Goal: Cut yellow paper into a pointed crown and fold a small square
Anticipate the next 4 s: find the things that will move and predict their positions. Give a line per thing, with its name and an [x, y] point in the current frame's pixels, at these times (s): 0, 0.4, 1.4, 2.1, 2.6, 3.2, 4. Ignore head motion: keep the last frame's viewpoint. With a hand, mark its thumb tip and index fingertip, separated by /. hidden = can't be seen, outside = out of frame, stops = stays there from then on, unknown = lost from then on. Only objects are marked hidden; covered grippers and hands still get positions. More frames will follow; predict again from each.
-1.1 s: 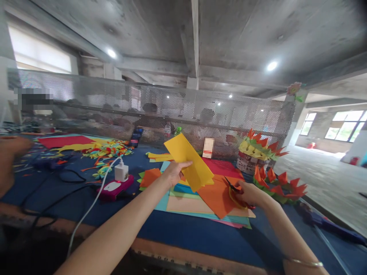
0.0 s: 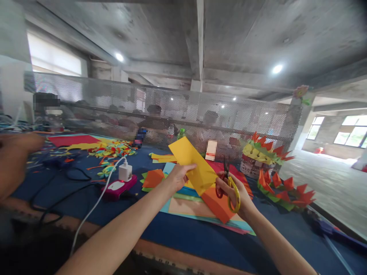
yellow rectangular paper sheet: [193, 164] [194, 168] [193, 162] [189, 158] stops
scissors with yellow and red handles: [227, 184] [225, 186] [221, 189] [220, 192] stops
right hand: [217, 179]/[219, 177] [211, 182]/[216, 180] [211, 182]/[215, 187] [209, 185]/[213, 194] [210, 185]/[214, 195] stops

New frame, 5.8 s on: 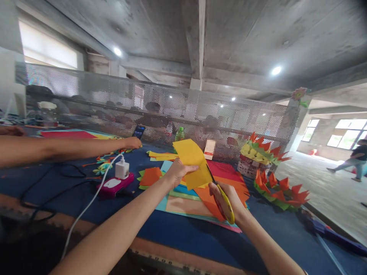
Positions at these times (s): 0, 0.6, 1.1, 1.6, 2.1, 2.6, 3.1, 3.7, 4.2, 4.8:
yellow rectangular paper sheet: [192, 162] [196, 167] [195, 167] [198, 171] [199, 173] [200, 175] [200, 175] [195, 171] [196, 174] [199, 177]
left hand: [200, 169]/[199, 160] [205, 173]/[202, 164] [205, 173]/[202, 164] [207, 175]/[204, 166] [207, 178]/[206, 169] [209, 181]/[208, 170] [209, 180]/[208, 169] [199, 163]/[197, 158] [200, 164]/[198, 160] [204, 168]/[201, 163]

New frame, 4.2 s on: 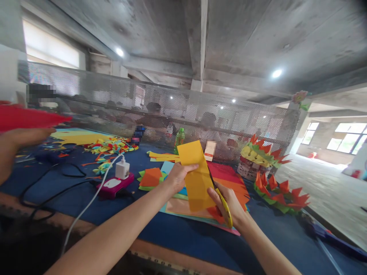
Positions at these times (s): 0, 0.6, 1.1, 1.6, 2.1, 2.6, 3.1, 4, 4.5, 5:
yellow rectangular paper sheet: [197, 175] [200, 179] [200, 179] [199, 180] [202, 184] [202, 184] [202, 187] [202, 187] [200, 190] [201, 196]
left hand: [201, 166]/[199, 161] [204, 169]/[202, 165] [205, 169]/[202, 165] [204, 170]/[202, 166] [205, 173]/[203, 167] [205, 173]/[203, 167] [207, 175]/[205, 169] [207, 177]/[205, 170] [199, 164]/[197, 162] [201, 166]/[200, 166]

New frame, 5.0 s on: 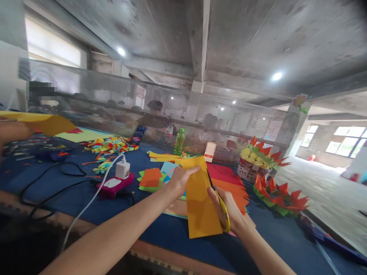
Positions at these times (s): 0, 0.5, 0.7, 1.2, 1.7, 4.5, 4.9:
yellow rectangular paper sheet: [201, 197] [201, 198] [201, 199] [201, 200] [201, 201] [203, 212] [203, 213]
left hand: [202, 167]/[200, 167] [203, 168]/[201, 168] [203, 168]/[201, 168] [203, 170]/[201, 169] [204, 170]/[202, 168] [210, 178]/[207, 176] [210, 178]/[208, 177]

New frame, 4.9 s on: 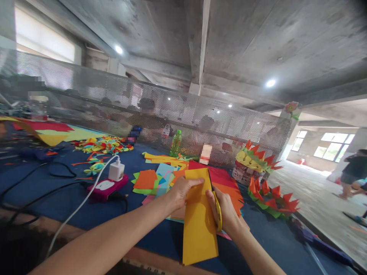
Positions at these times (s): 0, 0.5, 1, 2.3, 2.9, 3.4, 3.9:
yellow rectangular paper sheet: [199, 216] [200, 217] [200, 219] [172, 210] [170, 214] stops
scissors with yellow and red handles: [214, 199] [216, 199] [217, 199] [232, 188] [228, 190] [227, 190] [224, 193]
thin yellow paper strip: hidden hidden hidden [204, 221] [203, 223] [186, 156] hidden
left hand: [207, 180]/[204, 179] [207, 182]/[204, 181] [208, 183]/[205, 181] [184, 187]/[183, 174] [203, 204]/[206, 204] [186, 155]/[185, 155] [182, 152]/[180, 150]
right hand: [206, 191]/[208, 200] [208, 189]/[211, 203] [208, 189]/[211, 200] [224, 180]/[226, 191] [223, 182]/[225, 193] [222, 183]/[227, 195] [219, 185]/[224, 196]

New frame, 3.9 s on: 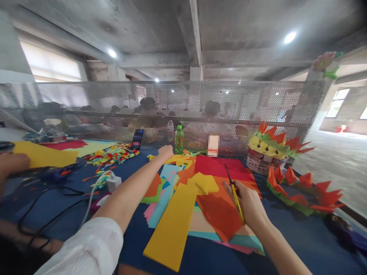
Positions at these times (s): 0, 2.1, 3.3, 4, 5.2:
yellow rectangular paper sheet: [174, 223] [203, 180] [207, 189] [208, 190] [207, 193]
scissors with yellow and red handles: [234, 193] [241, 192] [242, 189] [239, 192] [242, 189]
left hand: [183, 150]/[182, 147] [191, 183]/[192, 174] [191, 188]/[194, 182] [191, 191]/[194, 186] [192, 194]/[194, 187]
right hand: [227, 185]/[234, 196] [226, 188]/[227, 185] [229, 195]/[236, 184] [227, 196]/[234, 187] [229, 190]/[235, 185]

